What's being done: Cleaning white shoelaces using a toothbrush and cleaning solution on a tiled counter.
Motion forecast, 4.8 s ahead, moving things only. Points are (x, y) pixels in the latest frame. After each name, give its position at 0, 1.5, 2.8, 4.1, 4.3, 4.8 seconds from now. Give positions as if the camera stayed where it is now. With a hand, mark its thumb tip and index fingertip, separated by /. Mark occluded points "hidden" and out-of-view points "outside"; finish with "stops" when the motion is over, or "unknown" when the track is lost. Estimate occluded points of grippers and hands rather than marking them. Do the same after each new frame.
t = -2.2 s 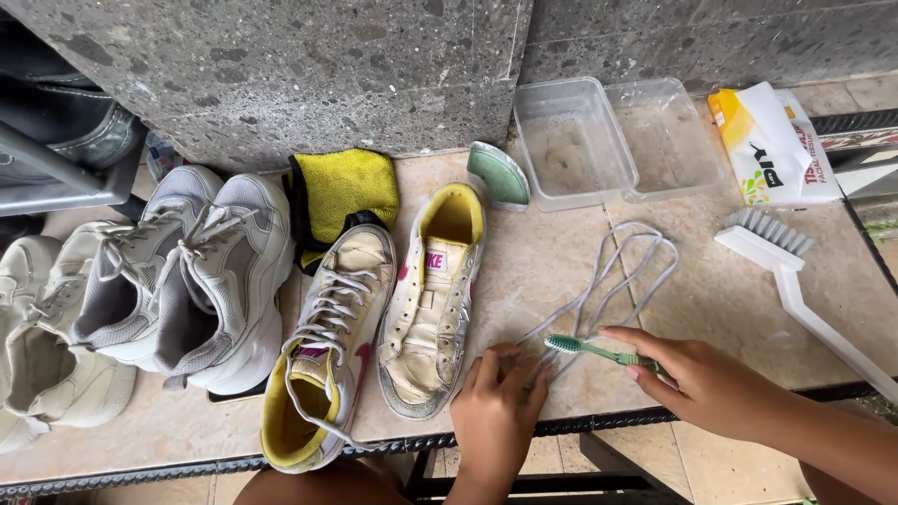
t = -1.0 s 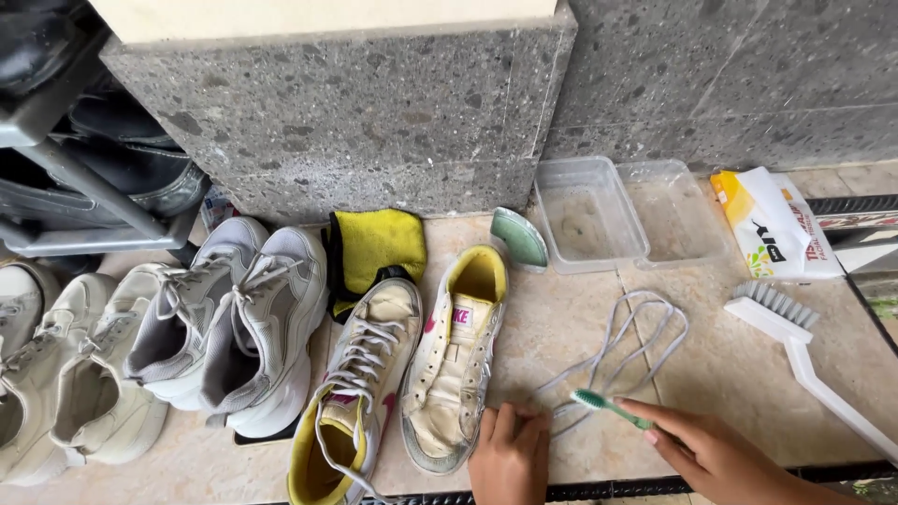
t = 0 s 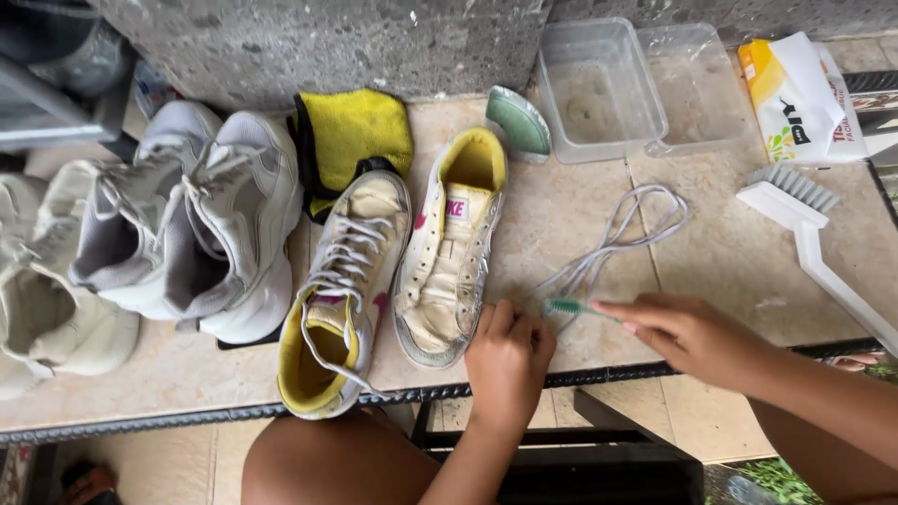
green toothbrush: (606, 313) (615, 308) (683, 212) (696, 231) (610, 317) (586, 161)
white shoelace: (612, 250) (610, 250) (603, 257) (609, 256) (611, 252) (589, 267)
right hand: (634, 335)/(594, 300) (644, 331)/(603, 306) (708, 236)/(674, 207) (716, 251)/(691, 212) (639, 331)/(625, 323) (616, 202)/(605, 163)

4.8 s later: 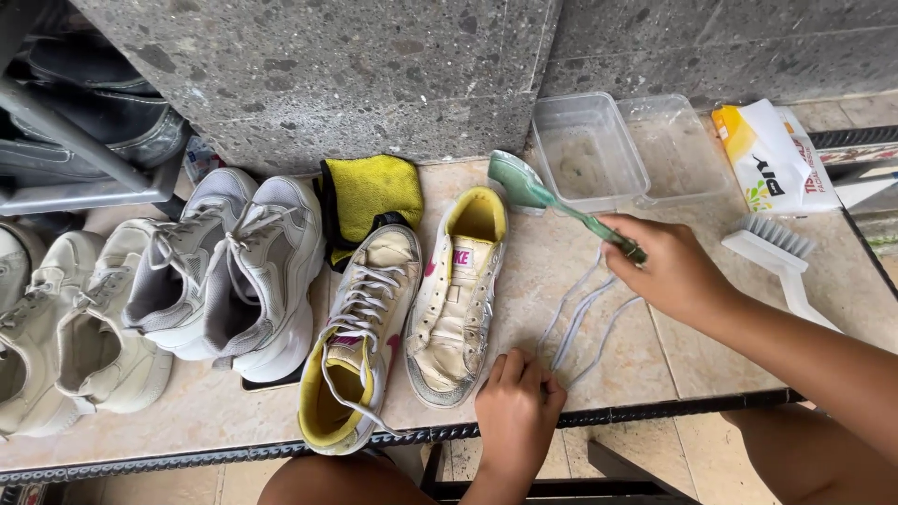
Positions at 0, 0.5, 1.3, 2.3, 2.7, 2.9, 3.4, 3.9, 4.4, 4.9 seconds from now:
green toothbrush: (578, 216) (555, 201) (554, 206) (567, 167) (612, 146) (699, 178) (686, 295) (646, 343) (629, 322) (611, 316)
white shoelace: (586, 311) (580, 316) (579, 315) (586, 312) (605, 296) (602, 300) (601, 296) stops
right hand: (606, 252)/(595, 218) (573, 223)/(563, 199) (570, 224)/(561, 211) (598, 202)/(572, 186) (641, 181)/(623, 155) (734, 207)/(720, 161) (731, 302)/(699, 282) (681, 335)/(648, 335) (664, 308)/(637, 314) (641, 323)/(617, 312)

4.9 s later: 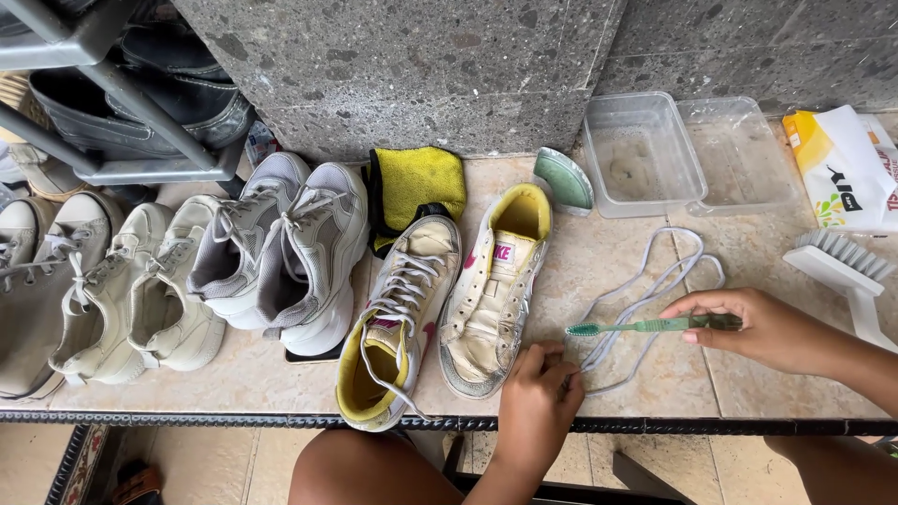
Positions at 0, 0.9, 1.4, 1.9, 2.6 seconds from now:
green toothbrush: (654, 325) (653, 333) (658, 329) (673, 307) (693, 292)
right hand: (686, 335)/(660, 322) (684, 333)/(658, 326) (689, 334)/(665, 321) (711, 315)/(686, 304) (731, 303)/(711, 295)

